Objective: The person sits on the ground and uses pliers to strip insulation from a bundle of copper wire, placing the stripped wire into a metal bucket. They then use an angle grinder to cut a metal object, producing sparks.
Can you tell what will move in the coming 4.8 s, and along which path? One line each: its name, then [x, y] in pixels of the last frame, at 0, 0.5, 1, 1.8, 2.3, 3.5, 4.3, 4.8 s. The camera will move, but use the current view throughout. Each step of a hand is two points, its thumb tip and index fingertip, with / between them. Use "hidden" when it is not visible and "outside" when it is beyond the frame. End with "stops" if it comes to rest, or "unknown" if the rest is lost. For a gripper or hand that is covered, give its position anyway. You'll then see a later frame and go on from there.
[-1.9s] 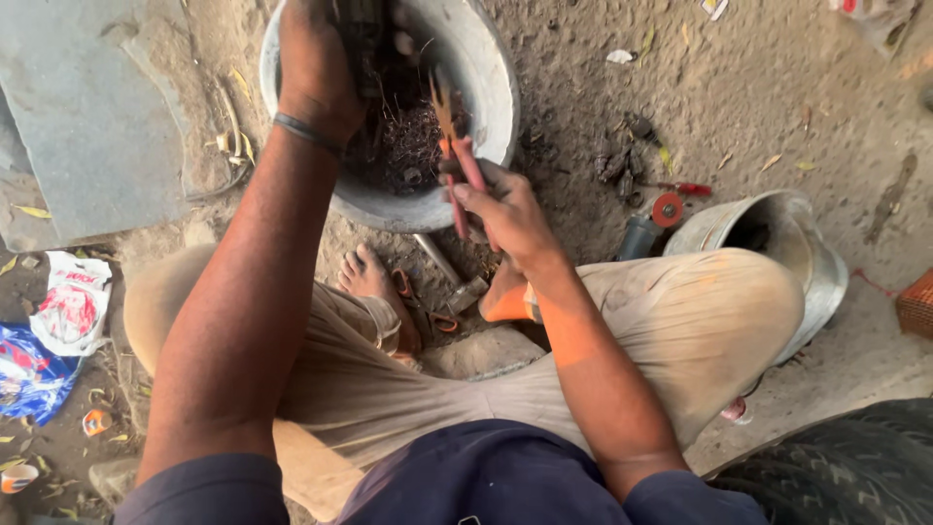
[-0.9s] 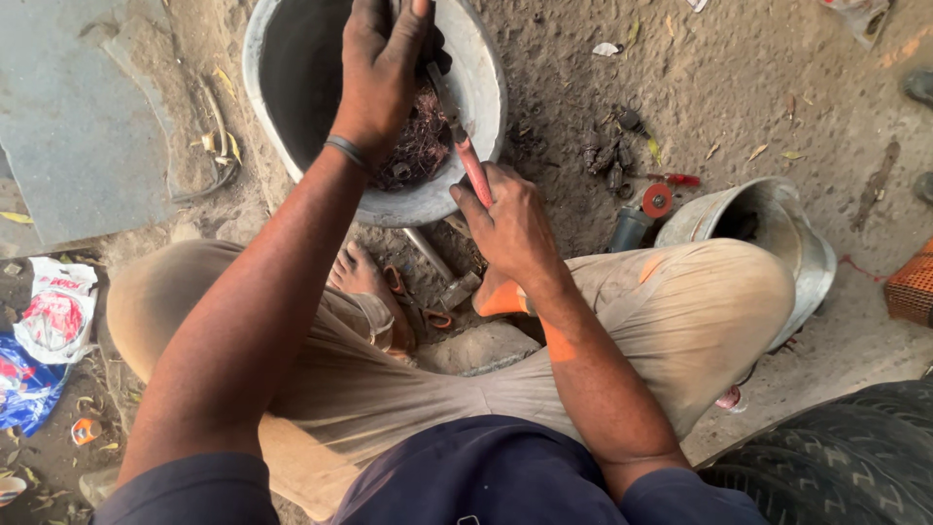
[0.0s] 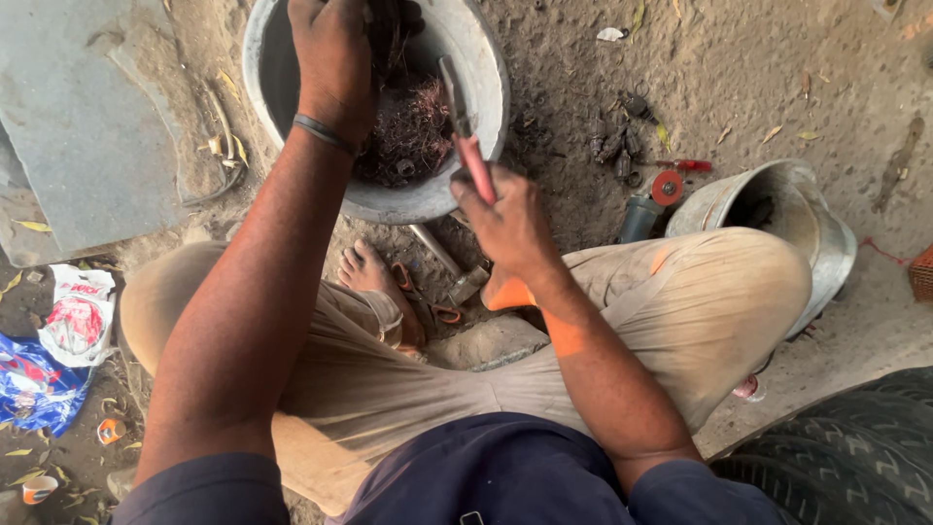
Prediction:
red-handled pliers: [466, 143] [446, 163] [479, 131] [464, 145] [434, 150] [426, 157] [452, 145] [417, 178]
motor armature with copper windings: [386, 32] [396, 33] [383, 23] [412, 49] [391, 49] [385, 49] [408, 52] [401, 49]
left hand: outside outside/[395, 13] outside [420, 14]/[416, 24] [392, 22]/[382, 53] [381, 17]/[374, 49] [408, 20]/[410, 39] unknown
right hand: [455, 189]/[461, 191] [437, 202]/[453, 214] [463, 178]/[466, 167] [461, 185]/[481, 175] [426, 190]/[447, 196] [420, 204]/[439, 215] [448, 191]/[460, 168] [416, 224]/[432, 228]

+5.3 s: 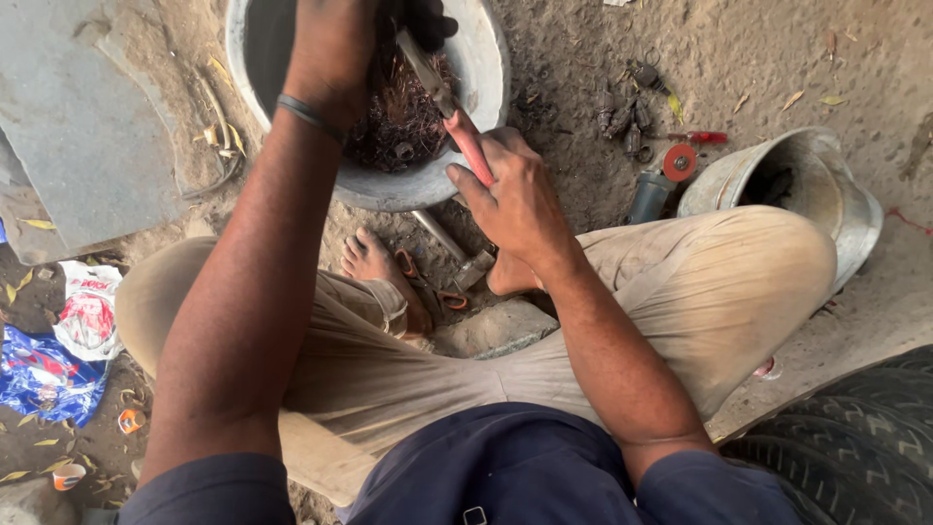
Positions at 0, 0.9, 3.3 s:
red-handled pliers: [456, 122] [460, 126] [439, 136]
right hand: [456, 173]/[468, 136] [455, 175]/[467, 165] [437, 183]/[435, 201]

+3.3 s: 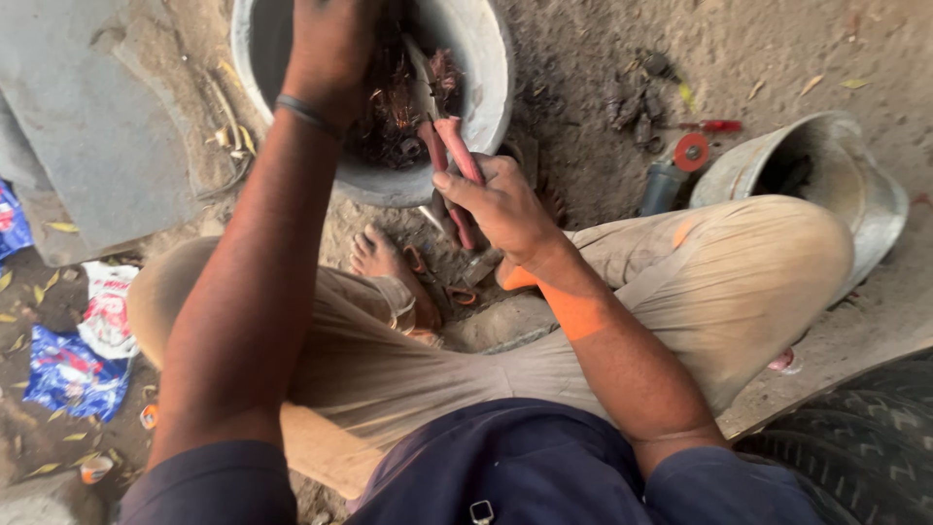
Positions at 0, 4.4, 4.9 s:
motor armature with copper windings: [388, 26] [343, 36] hidden
left hand: outside outside [382, 4]/[363, 1]
right hand: [439, 177]/[438, 196] [456, 183]/[457, 167] [457, 182]/[466, 169]

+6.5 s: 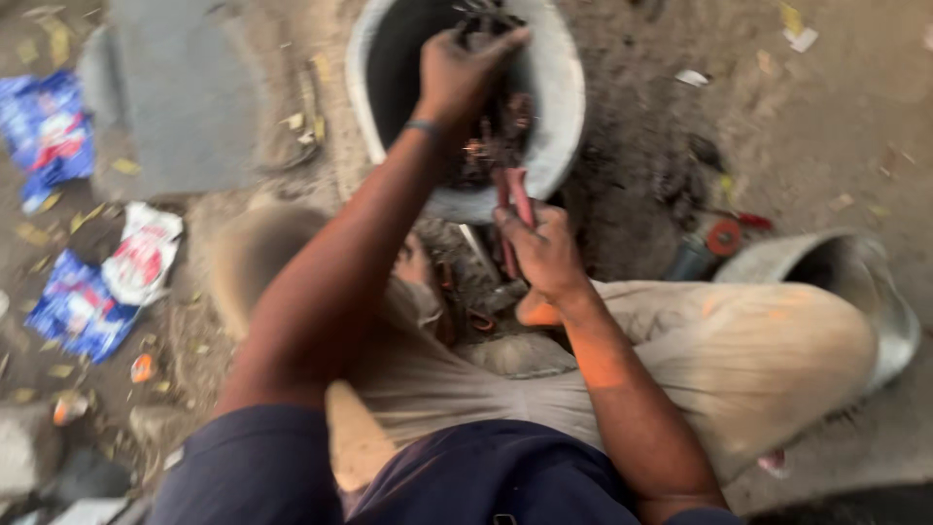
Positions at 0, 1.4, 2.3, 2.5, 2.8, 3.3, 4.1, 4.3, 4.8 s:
red-handled pliers: [510, 175] [525, 182] [536, 169] [504, 171] [521, 167] [602, 146] [620, 147] [592, 126] [596, 139]
motor armature with copper windings: [484, 26] [498, 64] [461, 19] [472, 13] [504, 24] [566, 32] [549, 86] [531, 68] [539, 77]
left hand: [517, 31]/[508, 39] [540, 54]/[529, 57] outside/[488, 7] [508, 14]/[506, 9] [531, 43]/[534, 25] [531, 74]/[532, 0] [548, 131]/[559, 68] [545, 94]/[545, 58] [547, 107]/[534, 79]
right hand: [502, 212]/[504, 231] [514, 220]/[520, 219] [514, 213]/[500, 207] [512, 225]/[494, 205] [538, 206]/[509, 189] [583, 197]/[567, 213] [618, 204]/[613, 189] [585, 173]/[600, 150] [591, 181]/[605, 161]

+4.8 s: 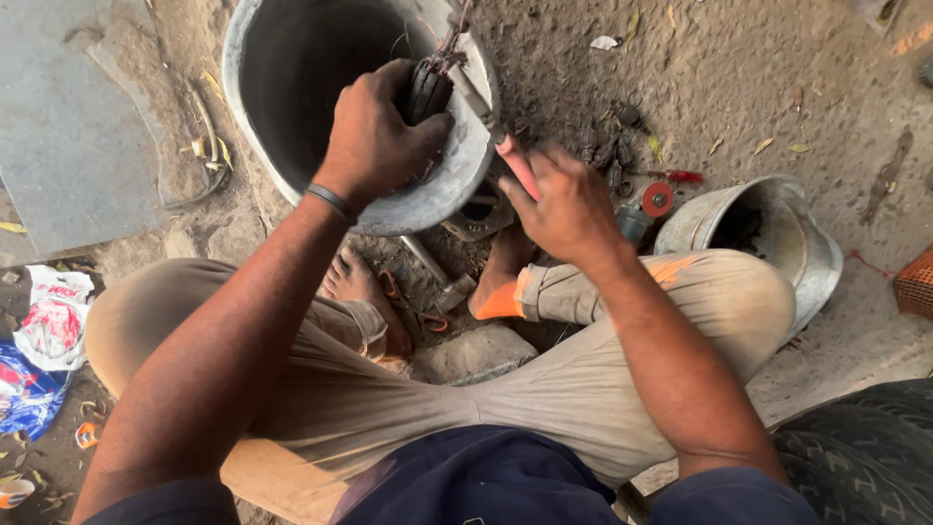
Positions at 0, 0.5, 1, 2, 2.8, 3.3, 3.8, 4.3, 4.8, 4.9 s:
red-handled pliers: [503, 143] [504, 139] [492, 144] [495, 151] [497, 146] [491, 144] [452, 175] [481, 153] [496, 151] [494, 152]
motor armature with copper windings: [429, 90] [432, 75] [424, 71] [430, 76] [427, 74] [416, 53] [389, 97] [410, 111] [408, 96] [409, 97]
left hand: [443, 122]/[425, 92] [457, 111]/[450, 67] [434, 110]/[398, 38] [439, 115]/[421, 50] [440, 110]/[417, 47] [435, 96]/[422, 49] [392, 109]/[375, 86] [423, 147]/[408, 123] [427, 127]/[411, 110] [424, 127]/[406, 107]
right hand: [505, 187]/[517, 164] [506, 194]/[506, 183] [486, 196]/[507, 191] [495, 206]/[511, 205] [494, 199]/[511, 177] [504, 205]/[507, 223] [467, 220]/[469, 228] [487, 202]/[499, 190] [497, 196]/[515, 180] [498, 196]/[513, 175]

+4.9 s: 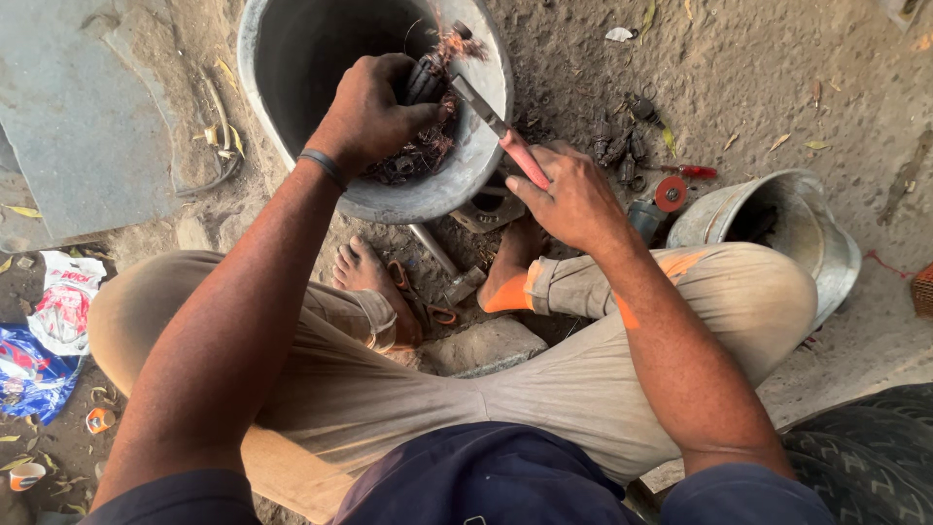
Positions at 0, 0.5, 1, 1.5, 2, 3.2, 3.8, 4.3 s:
red-handled pliers: [509, 139] [503, 147] [503, 181] [503, 142] [503, 172] [500, 164] [496, 141] [517, 159]
motor armature with copper windings: [426, 82] [431, 84] [424, 102] [430, 69] [427, 102] [422, 77] [420, 64] [437, 95]
left hand: [440, 112]/[422, 92] [432, 116]/[411, 100] [431, 146]/[453, 119] [449, 114]/[442, 70] [448, 145]/[446, 112] [433, 112]/[437, 97] [432, 91]/[413, 52] [462, 146]/[466, 100]
right hand: [512, 184]/[527, 163] [502, 191]/[524, 174] [534, 231]/[485, 203] [500, 200]/[501, 176] [513, 226]/[518, 227] [545, 245]/[496, 223] [499, 190]/[506, 158] [553, 210]/[509, 193]

